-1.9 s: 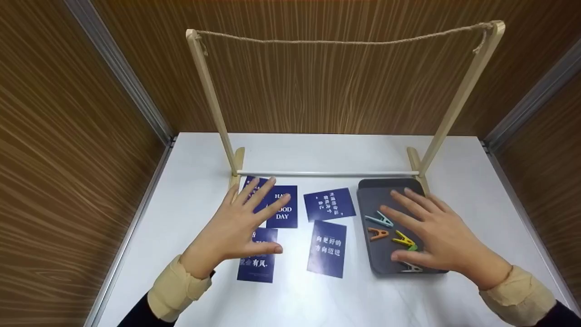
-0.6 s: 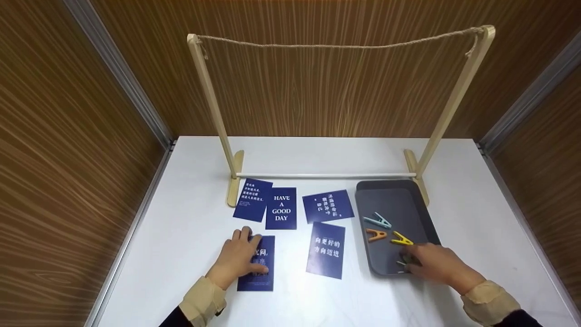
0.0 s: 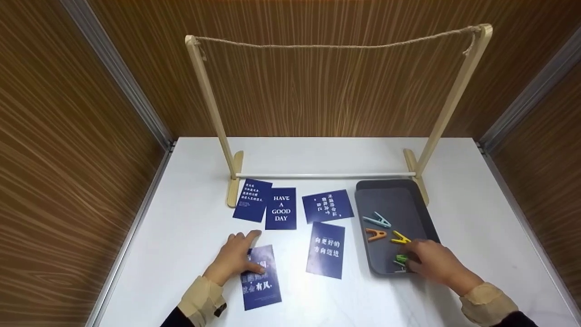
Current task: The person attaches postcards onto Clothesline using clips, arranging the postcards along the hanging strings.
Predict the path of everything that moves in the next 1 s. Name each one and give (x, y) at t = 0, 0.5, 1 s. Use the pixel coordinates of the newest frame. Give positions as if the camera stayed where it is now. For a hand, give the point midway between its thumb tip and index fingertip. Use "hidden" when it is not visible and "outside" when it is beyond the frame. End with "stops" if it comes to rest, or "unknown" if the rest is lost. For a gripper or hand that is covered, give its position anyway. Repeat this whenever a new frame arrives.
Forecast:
blue postcard with large Chinese text (生活…有风): (261, 277) (262, 255) (264, 194)
green clothespin: (401, 260) (395, 238) (371, 171)
left hand: (268, 249) (268, 231) (254, 176)
right hand: (408, 257) (401, 235) (375, 168)

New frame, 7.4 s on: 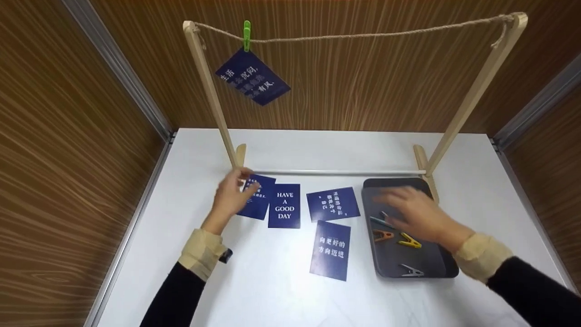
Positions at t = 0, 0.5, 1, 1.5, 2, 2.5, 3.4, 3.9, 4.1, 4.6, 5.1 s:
blue postcard with four lines of small Chinese text: (257, 197) (256, 195) (257, 202) (260, 206) (258, 218) (259, 224) (260, 222) (263, 215) (266, 203) (283, 157) (288, 112)
orange clothespin: (383, 235) (383, 235) (383, 235) (381, 242) (382, 242) (385, 241) (390, 240) (395, 219) (395, 197) (381, 142) (342, 92)
left hand: (260, 175) (274, 216) (264, 225) (261, 216) (260, 219) (257, 219) (258, 219) (262, 212) (265, 201) (281, 163) (286, 121)
right hand: (384, 207) (392, 240) (391, 231) (394, 237) (386, 233) (382, 234) (390, 235) (395, 212) (397, 189) (382, 141) (347, 82)

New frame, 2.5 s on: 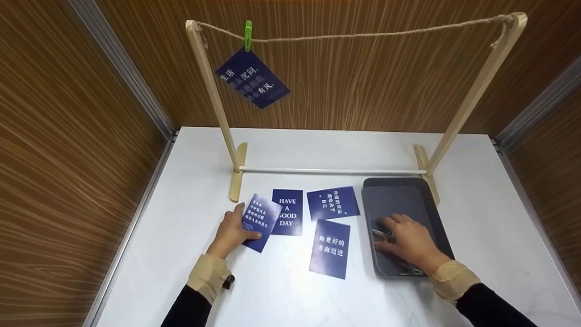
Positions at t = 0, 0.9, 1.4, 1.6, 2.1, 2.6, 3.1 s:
blue postcard with four lines of small Chinese text: (260, 222) (261, 220) (263, 213) (266, 201) (283, 155) (288, 110) (289, 92)
orange clothespin: (384, 240) (390, 239) (395, 217) (395, 196) (380, 140) (341, 90) (308, 34)
left hand: (257, 217) (258, 217) (262, 210) (266, 199) (281, 161) (286, 119) (290, 101)
right hand: (382, 233) (390, 234) (395, 211) (397, 188) (381, 139) (346, 81) (313, 21)

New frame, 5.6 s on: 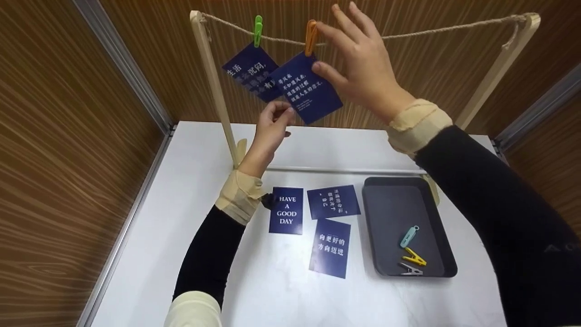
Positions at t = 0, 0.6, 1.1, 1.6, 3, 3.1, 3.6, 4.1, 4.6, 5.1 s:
blue postcard with four lines of small Chinese text: (306, 88) (313, 76) stops
blue HAVE A GOOD DAY postcard: (287, 211) (287, 211) (287, 211) (286, 214) (275, 227) (275, 226) (274, 226) (273, 229) (270, 222) (323, 163)
light blue clothespin with hook: (409, 237) (409, 237) (409, 237) hidden (424, 248) (425, 248) (421, 250) (423, 246) (438, 230) (433, 167)
left hand: (297, 107) (294, 150) (283, 211) (280, 229) (277, 232) (280, 231) (277, 220) (275, 221) (277, 203) (310, 163)
right hand: (322, 43) (371, 144) (406, 238) (405, 251) (418, 247) (416, 247) (418, 242) (420, 247) (426, 225) (423, 170)

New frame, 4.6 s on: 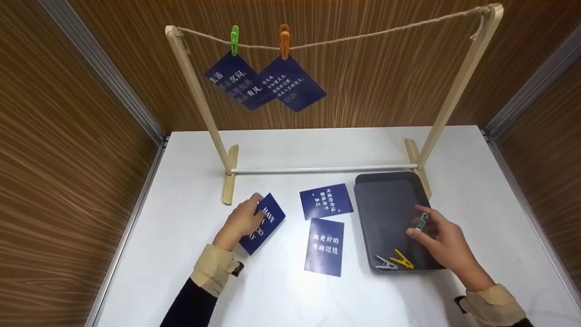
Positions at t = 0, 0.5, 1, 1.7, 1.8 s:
blue HAVE A GOOD DAY postcard: (262, 223) (306, 165) (324, 117) (329, 94) (329, 95)
light blue clothespin with hook: (421, 223) (409, 163) (393, 70) (365, 24) (363, 24)
left hand: (270, 204) (297, 164) (312, 119) (317, 96) (316, 95)
right hand: (416, 216) (408, 163) (398, 68) (375, 5) (372, 3)

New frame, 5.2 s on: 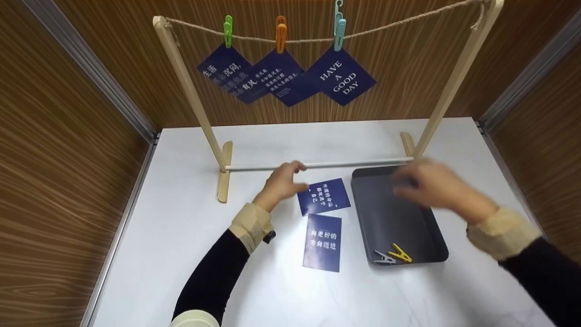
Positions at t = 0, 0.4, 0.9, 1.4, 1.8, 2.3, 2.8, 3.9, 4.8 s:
blue postcard with quoted Chinese text (所谓的命运): (324, 197) (324, 197) (317, 197) (316, 193) (317, 196) (316, 196) (315, 189) (347, 130) (370, 83)
yellow clothespin: (399, 253) (399, 253) (398, 250) (397, 245) (398, 248) (397, 250) (399, 246) (428, 155) (412, 3)
left hand: (312, 175) (316, 197) (312, 204) (312, 196) (311, 199) (311, 204) (311, 192) (342, 137) (364, 95)
right hand: (398, 185) (399, 251) (395, 250) (397, 250) (399, 254) (399, 254) (393, 245) (425, 156) outside

